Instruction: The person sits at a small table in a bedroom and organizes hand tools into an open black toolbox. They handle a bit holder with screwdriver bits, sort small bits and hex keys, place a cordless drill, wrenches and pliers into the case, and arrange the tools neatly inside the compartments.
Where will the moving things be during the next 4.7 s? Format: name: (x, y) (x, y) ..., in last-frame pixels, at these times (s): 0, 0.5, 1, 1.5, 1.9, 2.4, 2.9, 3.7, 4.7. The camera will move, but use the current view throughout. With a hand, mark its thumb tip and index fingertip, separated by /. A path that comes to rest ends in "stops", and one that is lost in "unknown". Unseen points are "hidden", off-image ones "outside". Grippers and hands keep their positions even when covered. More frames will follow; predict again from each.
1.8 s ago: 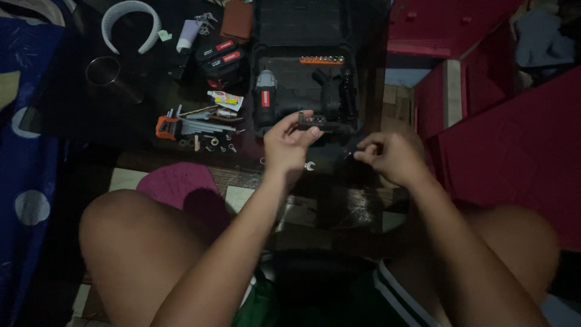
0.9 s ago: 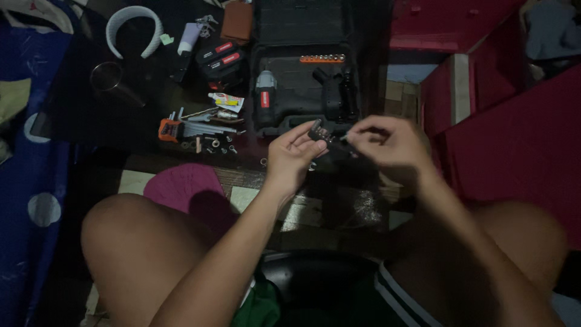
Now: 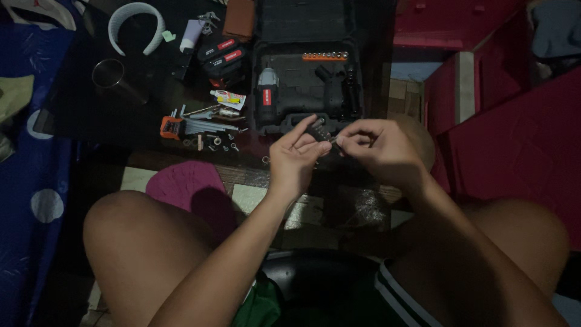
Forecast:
black screwdriver bit holder: (321, 134) (317, 137) (316, 137) (309, 117) (297, 116) (296, 119) (311, 120) (315, 133) (293, 122)
small screwdriver bit: hidden hidden hidden hidden (352, 150) (360, 141) (322, 125) (324, 138) hidden
left hand: (327, 146)/(316, 115) (321, 146)/(318, 132) (320, 146)/(313, 133) (311, 125)/(306, 116) (302, 124)/(295, 113) (301, 127)/(295, 113) (314, 133)/(308, 109) (318, 144)/(315, 129) (297, 130)/(296, 122)
right hand: (341, 141)/(336, 142) (336, 143)/(330, 144) (331, 145)/(327, 146) (369, 121)/(365, 111) (375, 144)/(372, 136) (362, 137)/(358, 135) (327, 127)/(321, 123) (327, 143)/(323, 143) (345, 160)/(343, 144)

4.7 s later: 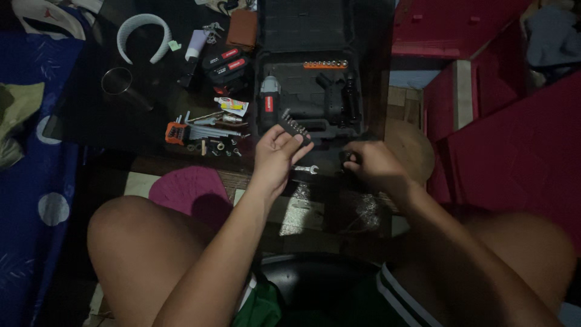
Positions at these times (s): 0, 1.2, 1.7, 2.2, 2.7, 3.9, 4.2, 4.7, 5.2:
black screwdriver bit holder: (295, 129) (298, 131) (315, 136) (320, 143) (314, 144) (316, 155) (305, 146) (115, 127) (69, 125)
small screwdriver bit: hidden (370, 157) (330, 139) (331, 148) (323, 152) hidden hidden hidden hidden
left hand: (299, 137)/(298, 129) (303, 140)/(300, 129) (319, 147)/(316, 135) (322, 152)/(320, 138) (319, 153)/(319, 141) (321, 156)/(324, 149) (305, 148)/(308, 141) (122, 119)/(116, 113) (67, 128)/(62, 124)
right hand: (346, 166)/(344, 150) (370, 159)/(371, 155) (335, 143)/(332, 140) (335, 152)/(339, 149) (325, 155)/(326, 158) (332, 160)/(329, 155) (320, 149)/(319, 146) (246, 152)/(240, 148) (186, 144)/(190, 143)

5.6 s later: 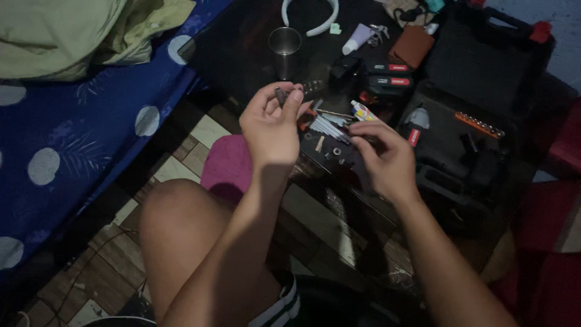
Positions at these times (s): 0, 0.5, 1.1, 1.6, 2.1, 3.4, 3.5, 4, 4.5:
black screwdriver bit holder: (300, 91) (333, 103) (302, 87) (289, 84) (311, 95) (387, 133) (371, 123) (302, 102) (312, 94)
left hand: (297, 91)/(293, 83) (328, 104)/(325, 96) (301, 94)/(295, 84) (289, 92)/(283, 81) (311, 101)/(304, 87) (383, 137)/(382, 119) (364, 126)/(361, 109) (306, 102)/(300, 86) (308, 98)/(304, 83)
right hand: (355, 140)/(352, 131) (376, 155)/(376, 145) (365, 165)/(369, 162) (405, 153)/(410, 146) (552, 195)/(561, 184) (471, 229)/(477, 224) (461, 231)/(466, 220) (387, 182)/(392, 177) (371, 170)/(367, 161)

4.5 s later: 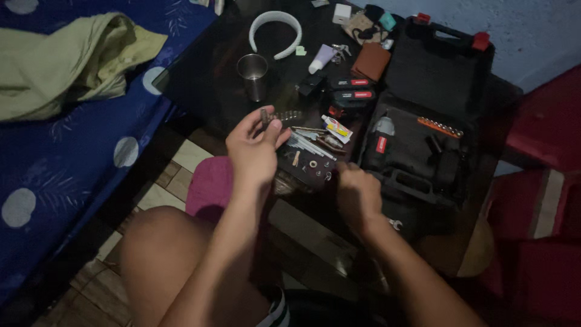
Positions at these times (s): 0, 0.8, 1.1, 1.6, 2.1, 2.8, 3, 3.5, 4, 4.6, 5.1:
black screwdriver bit holder: (281, 117) (291, 120) (330, 151) (476, 138) (461, 126) (465, 127) (469, 129) (464, 131) hidden hidden hidden
left hand: (277, 121)/(273, 108) (285, 123)/(281, 109) (340, 151)/(336, 133) (392, 180)/(389, 169) (392, 184)/(391, 173) (388, 182)/(385, 173) (387, 183)/(384, 174) (378, 178)/(381, 170) (378, 181)/(376, 149) (339, 143)/(327, 117) (290, 150)/(297, 132)
right hand: (346, 182)/(342, 174) (362, 121)/(363, 110) (381, 153)/(377, 146) (485, 146)/(491, 138) (470, 128)/(468, 123) (482, 128)/(475, 126) (481, 131)/(473, 127) (468, 129)/(479, 128) (384, 141)/(380, 131) (367, 210)/(353, 192) (473, 225)/(465, 216)

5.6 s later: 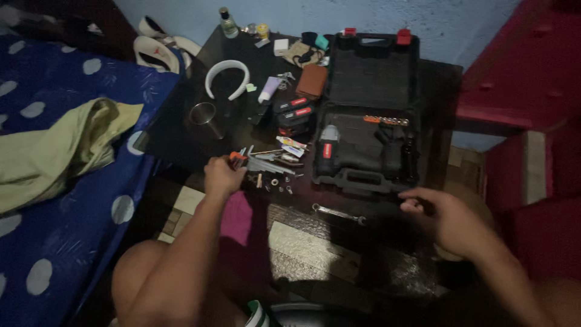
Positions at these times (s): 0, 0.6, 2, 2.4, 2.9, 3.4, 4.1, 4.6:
orange hex key holder: (236, 160) hidden (230, 155) (221, 154) (200, 137) (199, 141) (203, 144) (214, 142)
large silver hex key: hidden hidden hidden hidden hidden (266, 153) (257, 131) (218, 76)
left hand: (245, 169)/(233, 162) (260, 152)/(246, 128) (238, 160)/(218, 153) (231, 159)/(214, 157) (208, 147)/(198, 128) (204, 151)/(194, 132) (209, 154)/(203, 136) (218, 149)/(213, 132)
right hand: (399, 209)/(399, 198) (387, 204)/(382, 193) (392, 199)/(386, 190) (356, 198)/(356, 189) (252, 154)/(255, 145) (249, 155)/(257, 140) (249, 130)/(249, 128) (223, 65)/(217, 64)

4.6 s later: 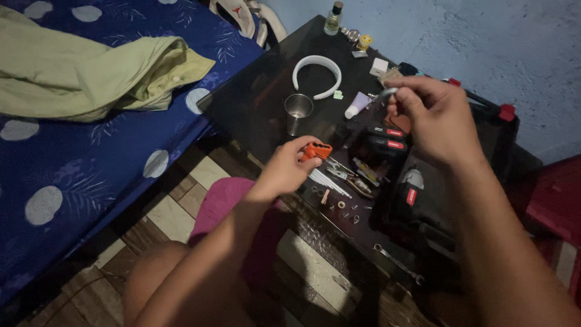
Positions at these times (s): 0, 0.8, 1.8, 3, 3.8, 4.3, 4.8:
orange hex key holder: (317, 152) (331, 156) (330, 151) (311, 112) (332, 125) (331, 134) (325, 128)
large silver hex key: (381, 98) (348, 120) (333, 144) (313, 99) (330, 109) (329, 109) (327, 103)
long silver hex key: hidden hidden hidden hidden (357, 87) (356, 82) (386, 74)
left hand: (321, 162)/(320, 141) (333, 165)/(333, 144) (335, 162)/(339, 142) (313, 122)/(311, 93) (331, 136)/(335, 112) (325, 143)/(336, 117) (323, 138)/(328, 116)
right hand: (398, 92)/(387, 85) (372, 100)/(362, 94) (345, 146)/(337, 132) (331, 177)/(329, 172) (344, 106)/(344, 111) (348, 97)/(337, 96) (396, 58)/(377, 67)

